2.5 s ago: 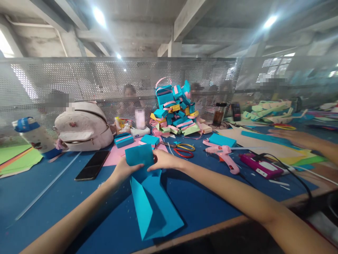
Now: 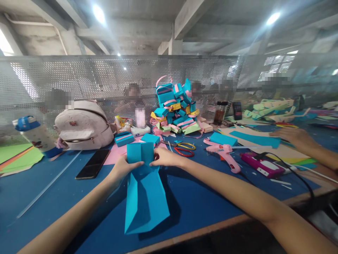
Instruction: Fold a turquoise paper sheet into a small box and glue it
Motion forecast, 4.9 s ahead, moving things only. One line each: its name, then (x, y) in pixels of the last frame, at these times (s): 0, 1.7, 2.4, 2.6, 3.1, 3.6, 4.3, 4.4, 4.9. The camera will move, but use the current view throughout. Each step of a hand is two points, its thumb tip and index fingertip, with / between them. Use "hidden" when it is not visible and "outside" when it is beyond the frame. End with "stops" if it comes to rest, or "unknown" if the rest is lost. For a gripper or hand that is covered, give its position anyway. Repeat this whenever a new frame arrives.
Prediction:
turquoise folded paper sheet: (144, 188) (137, 187) (146, 143) (145, 145) (144, 146) (142, 145) (143, 148) (142, 149) (144, 151)
right hand: (150, 166)/(153, 162) (146, 164)/(146, 159) (151, 149)/(152, 151) (148, 152)/(150, 156) (147, 155)/(154, 158) (146, 149)/(147, 159) (148, 150)/(148, 151) (148, 151)/(147, 153) (153, 138)/(149, 143)

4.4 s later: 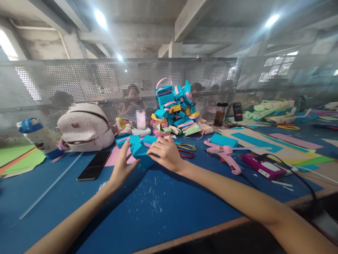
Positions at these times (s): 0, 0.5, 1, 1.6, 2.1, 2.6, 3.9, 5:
turquoise folded paper sheet: (143, 150) (145, 152) (154, 164) (155, 166) (154, 166) (156, 162) (139, 145) (154, 173)
left hand: (140, 158)/(131, 139) (141, 161)/(142, 150) (144, 161)/(146, 151) (142, 158)/(144, 152) (142, 159)/(144, 153) (132, 151)/(136, 142) (129, 147)/(131, 141) (159, 136)/(156, 136)
right hand: (149, 152)/(148, 154) (153, 139)/(149, 145) (152, 149)/(146, 146) (150, 156)/(144, 156) (146, 169)/(147, 158) (152, 146)/(154, 147) (152, 149)/(154, 153) (168, 201)/(163, 194)

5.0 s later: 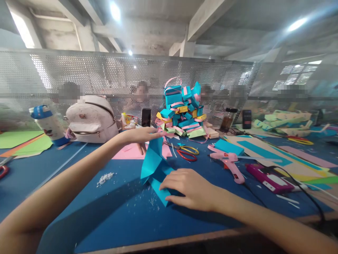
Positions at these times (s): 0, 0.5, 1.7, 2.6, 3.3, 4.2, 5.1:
turquoise folded paper sheet: (156, 171) (155, 170) (156, 162) (157, 159) (157, 161) stops
left hand: (164, 134)/(161, 134) (129, 149)/(135, 143) (144, 162)/(142, 153) (146, 172)/(148, 172) (148, 187)/(155, 184) (151, 189)/(154, 181) (150, 186)/(155, 181)
right hand: (166, 200)/(162, 192) (169, 198)/(157, 184) (163, 183)/(156, 167) (157, 185)/(158, 178) (162, 177)/(158, 180) (161, 175)/(158, 179) (168, 168)/(162, 169)

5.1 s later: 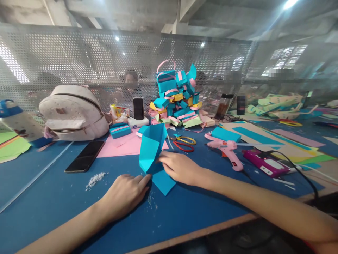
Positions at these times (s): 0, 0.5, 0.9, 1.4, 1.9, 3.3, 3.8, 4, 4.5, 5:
turquoise folded paper sheet: (153, 158) (149, 154) (148, 147) (145, 148) (145, 157) (142, 159) (141, 156) (141, 158) (143, 160) (146, 159)
left hand: (146, 185)/(151, 178) (137, 163)/(140, 156) (147, 161)/(150, 152) (145, 162)/(149, 155) (142, 163)/(148, 157) (143, 166)/(147, 161) (142, 167)/(148, 165) (143, 167)/(149, 166) (141, 165)/(145, 164) (145, 165)/(143, 149)
right hand: (164, 164)/(157, 166) (146, 166)/(149, 166) (148, 156)/(152, 161) (152, 163)/(149, 162) (151, 163)/(149, 164) (151, 164)/(149, 163) (151, 162)/(152, 162) (149, 165)/(149, 164) (151, 157)/(153, 159) (153, 158)/(153, 160)

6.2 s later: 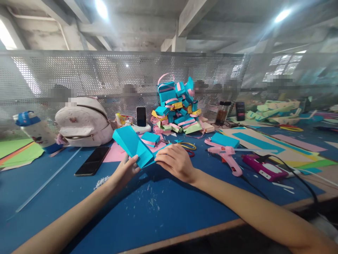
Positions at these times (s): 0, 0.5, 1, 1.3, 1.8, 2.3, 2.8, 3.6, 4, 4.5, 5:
turquoise folded paper sheet: (138, 149) (136, 147) (133, 147) (133, 146) (131, 146) (132, 146) stops
pink hot glue gun: (226, 155) (226, 155) (226, 155) (221, 154) (173, 158) (169, 160) (171, 157) (168, 159) (168, 159) (171, 158) (172, 157)
right hand: (157, 161)/(155, 160) (163, 154)/(157, 156) (239, 164)/(244, 167) (218, 158)/(220, 160) (173, 165)/(173, 173) (169, 165)/(171, 174) (171, 164)/(174, 174) (170, 164)/(173, 176) (170, 164)/(175, 177) (172, 162)/(180, 176) (174, 162)/(181, 176)

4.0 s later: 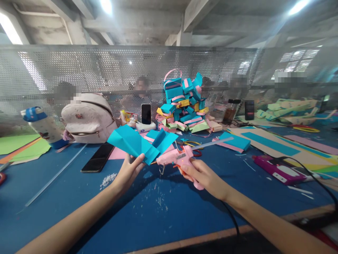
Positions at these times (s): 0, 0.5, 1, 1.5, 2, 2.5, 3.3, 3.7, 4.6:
pink hot glue gun: (181, 158) (184, 157) (185, 156) (188, 154) (189, 152) (192, 152) (189, 154) (183, 160) (185, 156)
right hand: (181, 164)/(185, 177) (184, 161)/(191, 176) (185, 161)/(193, 176) (187, 159)/(194, 174) (189, 157)/(198, 171) (191, 157)/(199, 171) (188, 162)/(197, 174) (182, 168)/(187, 178) (185, 164)/(188, 173)

